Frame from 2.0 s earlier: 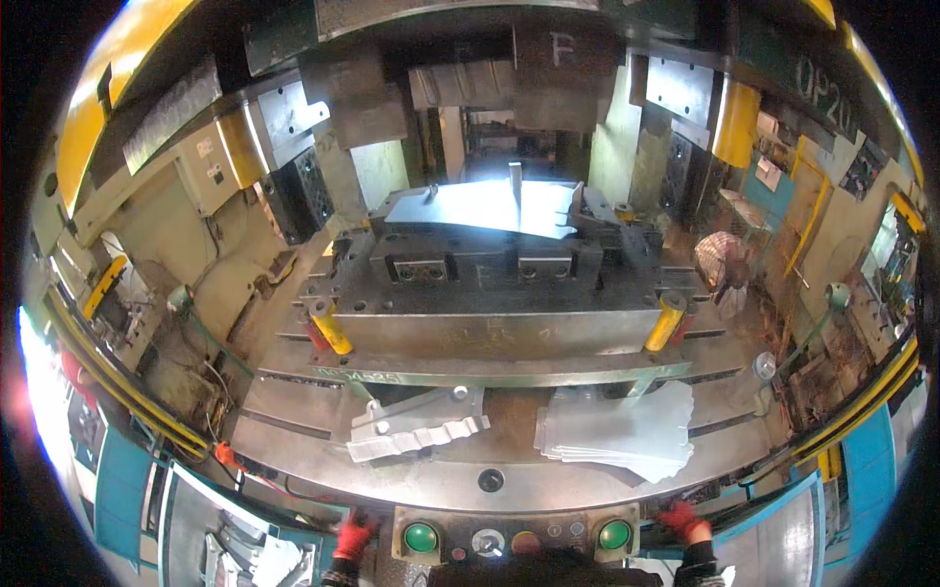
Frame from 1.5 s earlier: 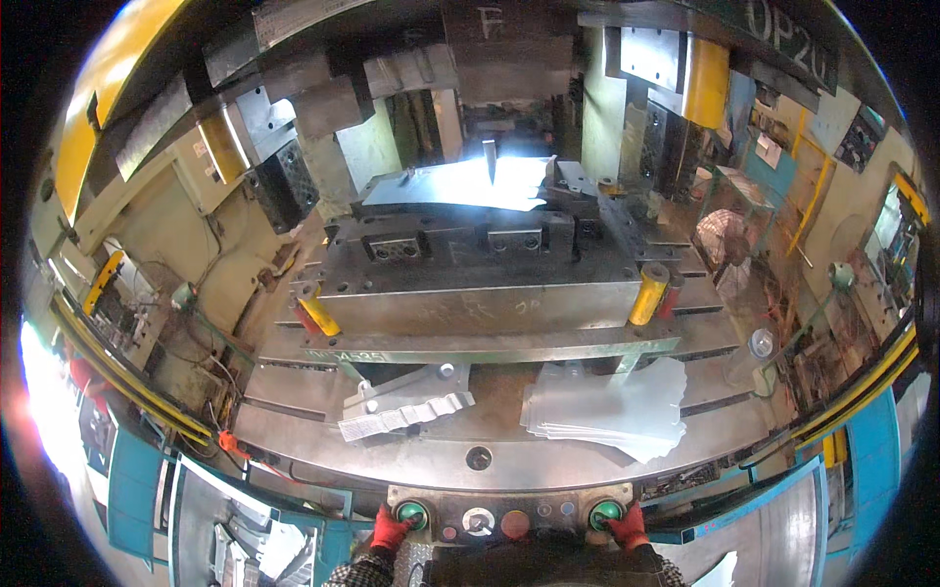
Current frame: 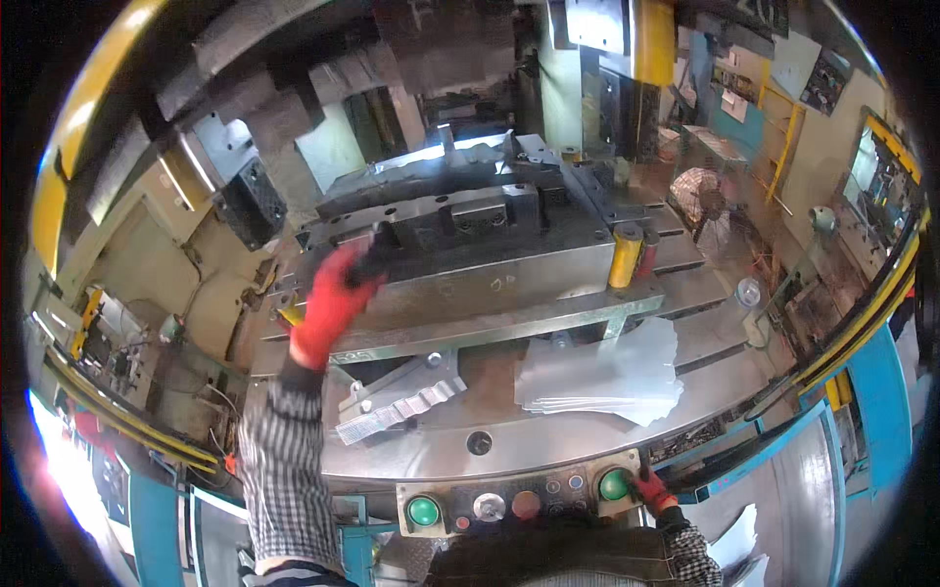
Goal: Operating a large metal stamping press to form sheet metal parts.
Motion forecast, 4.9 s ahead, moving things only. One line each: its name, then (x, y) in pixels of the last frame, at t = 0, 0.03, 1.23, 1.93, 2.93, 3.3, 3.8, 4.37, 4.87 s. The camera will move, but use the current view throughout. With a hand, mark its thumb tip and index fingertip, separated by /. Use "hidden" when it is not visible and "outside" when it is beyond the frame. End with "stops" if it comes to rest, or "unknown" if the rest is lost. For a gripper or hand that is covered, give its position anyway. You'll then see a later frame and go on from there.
sheet metal blank: (427, 173) (427, 173) (393, 387) (421, 388) (413, 390) (401, 398) stops
sheet metal blank: (602, 370) (602, 370) (619, 369) (633, 363) (633, 364) (636, 359) (521, 245) (419, 166) (423, 174)
left hand: (378, 307)/(369, 270) (379, 271)/(363, 227) (336, 411)/(340, 390) (400, 413)/(394, 389) (415, 417)/(404, 389) (414, 415)/(400, 384) (388, 339)/(380, 275) (333, 202)/(347, 187) (340, 215)/(351, 192)
right hand: (628, 479)/(638, 463) (631, 476)/(638, 464) (709, 390)/(705, 393) (698, 379)/(696, 381) (705, 368)/(708, 367) (714, 362)/(709, 359) (664, 293)/(654, 263) (510, 154)/(490, 153) (516, 178)/(492, 172)

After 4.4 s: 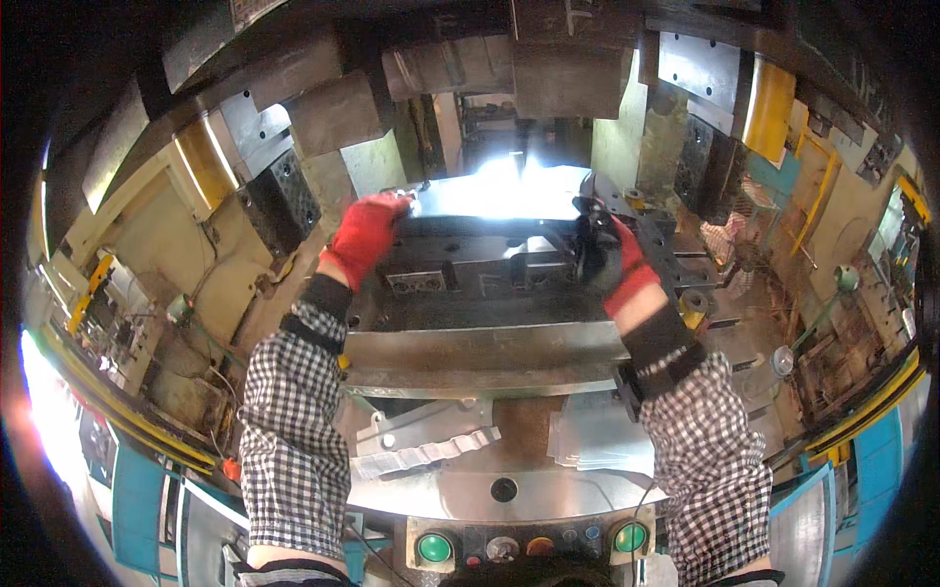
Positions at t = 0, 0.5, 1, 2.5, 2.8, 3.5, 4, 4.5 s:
sheet metal blank: (496, 195) (498, 204) (477, 209) (477, 209) (477, 209) (477, 209) (513, 255) (434, 435)
sheet metal blank: (599, 433) (599, 433) (599, 433) (599, 433) (599, 433) (689, 429) (684, 438) (705, 415)
left hand: (390, 217)/(407, 203) (396, 234)/(412, 210) (374, 522)/(381, 516) (425, 535)/(399, 517) (429, 538)/(408, 517) (496, 207)/(504, 158) (392, 301)/(411, 262) (397, 445)/(396, 427)
right hand: (603, 203)/(580, 197) (614, 237)/(588, 225) (649, 437)/(635, 435) (622, 533)/(652, 513) (624, 534)/(646, 512) (737, 452)/(733, 449) (735, 464)/(726, 460) (790, 442)/(782, 423)

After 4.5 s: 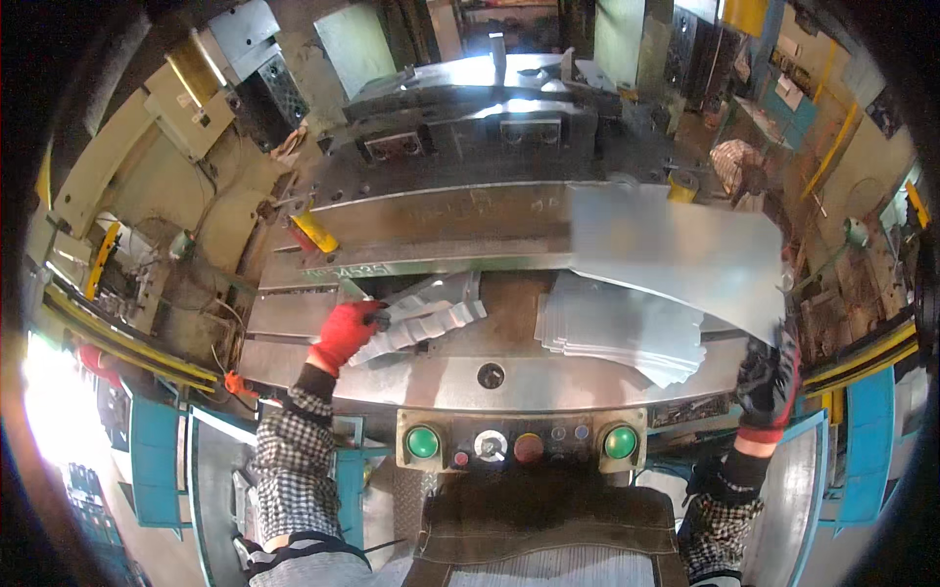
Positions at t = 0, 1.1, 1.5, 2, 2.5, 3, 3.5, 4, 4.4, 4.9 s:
sheet metal blank: (679, 257) (486, 72) (472, 78) (483, 78) (483, 78) (483, 78) (483, 78) (483, 78) (483, 78) (454, 127)
left hand: (378, 327)/(378, 309) (384, 97)/(405, 81) (371, 109)/(389, 91) (384, 418)/(383, 409) (418, 443)/(392, 422) (394, 435)/(378, 416) (414, 436)/(390, 413) (400, 407)/(395, 399) (448, 84)/(454, 45) (328, 164)/(339, 135)
right hand: (785, 346)/(777, 324) (572, 83)/(553, 85) (567, 92)/(552, 94) (666, 402)/(672, 390) (615, 443)/(636, 419) (601, 437)/(638, 418) (606, 438)/(641, 420) (682, 404)/(685, 393) (637, 379)/(660, 324) (648, 399)/(648, 357)

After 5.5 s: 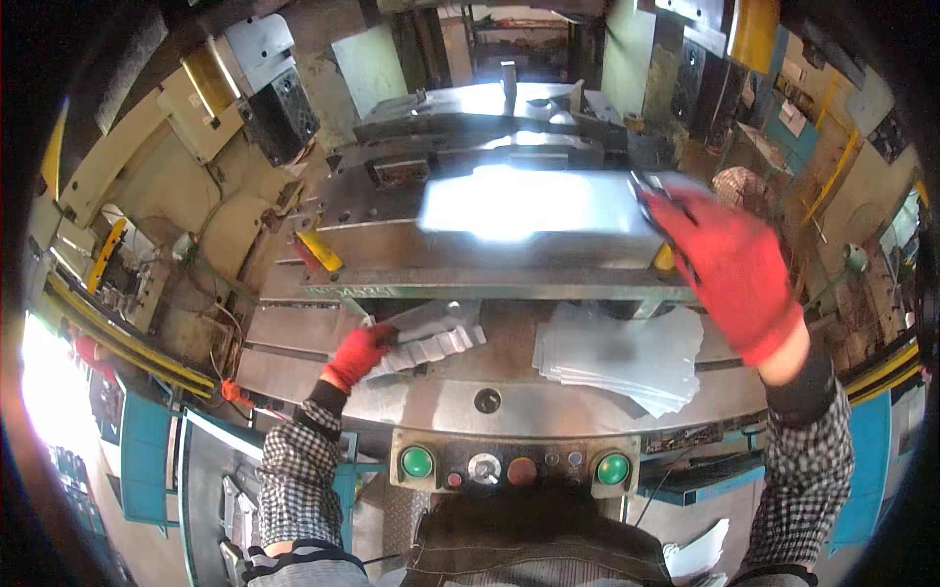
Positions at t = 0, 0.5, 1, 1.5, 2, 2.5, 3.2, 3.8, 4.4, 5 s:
sheet metal blank: (555, 205) (468, 101) (483, 101) (496, 107) (481, 110) (481, 110) (481, 110) (481, 110) (501, 87) (406, 334)
left hand: (392, 351)/(393, 332) (379, 136)/(381, 78) (393, 107)/(405, 91) (399, 128)/(408, 101) (384, 458)/(375, 444) (420, 466)/(402, 453) (416, 464)/(402, 460) (433, 283)/(426, 261) (426, 115)/(434, 85) (346, 364)/(352, 344)
right hand: (688, 245)/(657, 200) (502, 82)/(492, 75) (515, 120)/(511, 93) (518, 140)/(508, 94) (629, 472)/(648, 455) (611, 470)/(641, 445) (607, 468)/(644, 442) (615, 469)/(645, 445) (646, 409)/(671, 344) (647, 424)/(654, 376)

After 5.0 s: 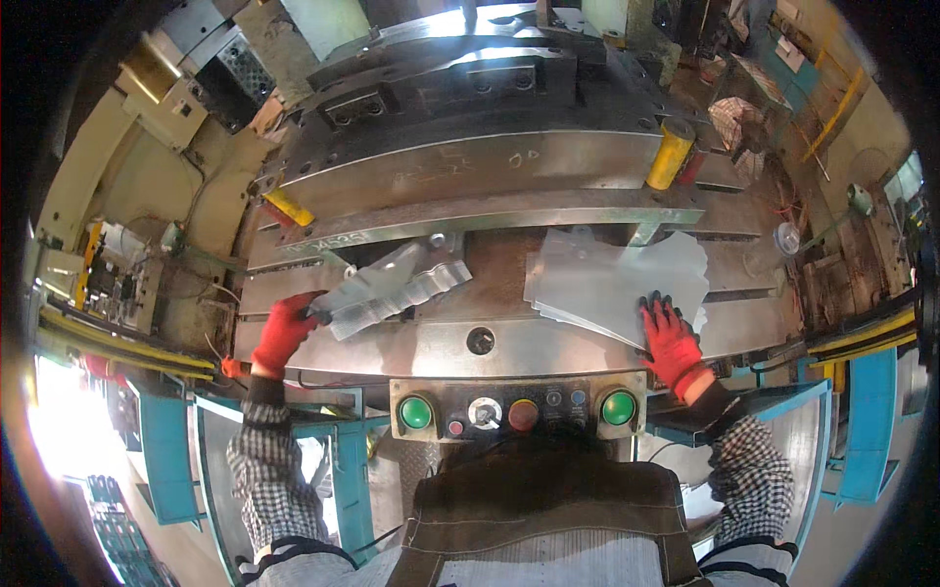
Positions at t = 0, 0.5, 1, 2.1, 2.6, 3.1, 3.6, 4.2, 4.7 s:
sheet metal blank: (379, 283) (396, 273) (393, 289) stops
sheet metal blank: (617, 286) (618, 253) (401, 20) (424, 28) (424, 28) (424, 28) (424, 28) (424, 28) (464, 30)
left hand: (320, 324)/(324, 302) (387, 309)/(379, 276) (315, 60)/(326, 15) (285, 215)/(253, 175) (419, 420)/(406, 416) (414, 418)/(402, 415) (415, 416)/(401, 416) (385, 268)/(387, 251) (409, 46)/(421, 17)
right hand: (644, 357)/(647, 305) (705, 297)/(695, 254) outside (487, 134)/(487, 71) (611, 406)/(636, 382) (607, 405)/(647, 382) (609, 402)/(645, 379) (615, 403)/(649, 380) (653, 366)/(687, 323)

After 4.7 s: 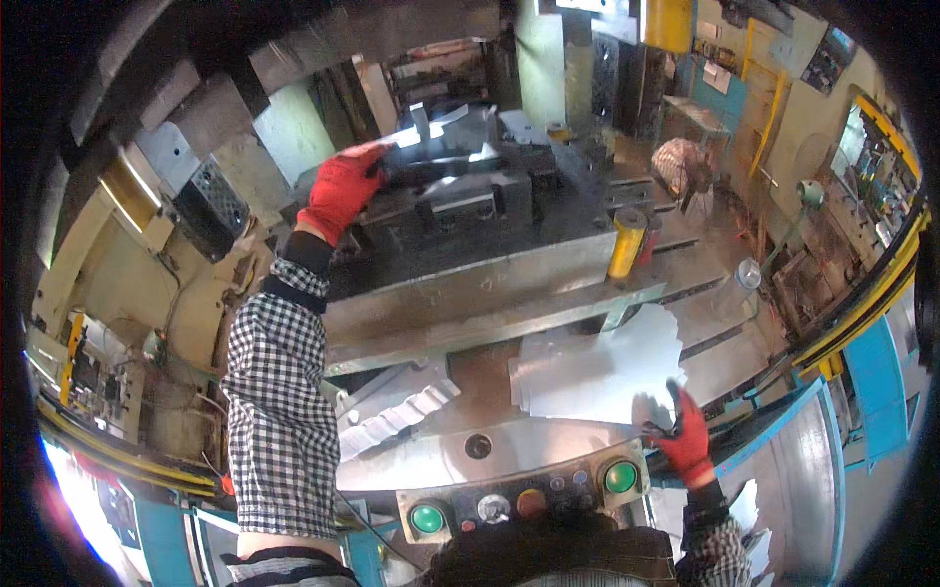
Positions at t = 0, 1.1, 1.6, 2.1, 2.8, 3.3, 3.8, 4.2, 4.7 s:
sheet metal blank: (426, 154) (394, 401) (389, 411) stops
sheet metal blank: (602, 368) (470, 215) (380, 152) (411, 159) (401, 159) stops
left hand: (377, 176)/(385, 143) (391, 429)/(389, 401) (304, 201)/(301, 155) (317, 202)/(328, 177) (433, 522)/(412, 516) (431, 515)/(403, 511) (432, 518)/(404, 514) (425, 523)/(410, 515) (370, 172)/(364, 127)
right hand: (647, 435)/(672, 389) (600, 247)/(569, 205) (399, 150)/(394, 141) (431, 196)/(410, 149) (619, 477)/(638, 442) (609, 474)/(647, 440) (606, 473)/(645, 440) (606, 474)/(643, 440) (665, 427)/(692, 411)

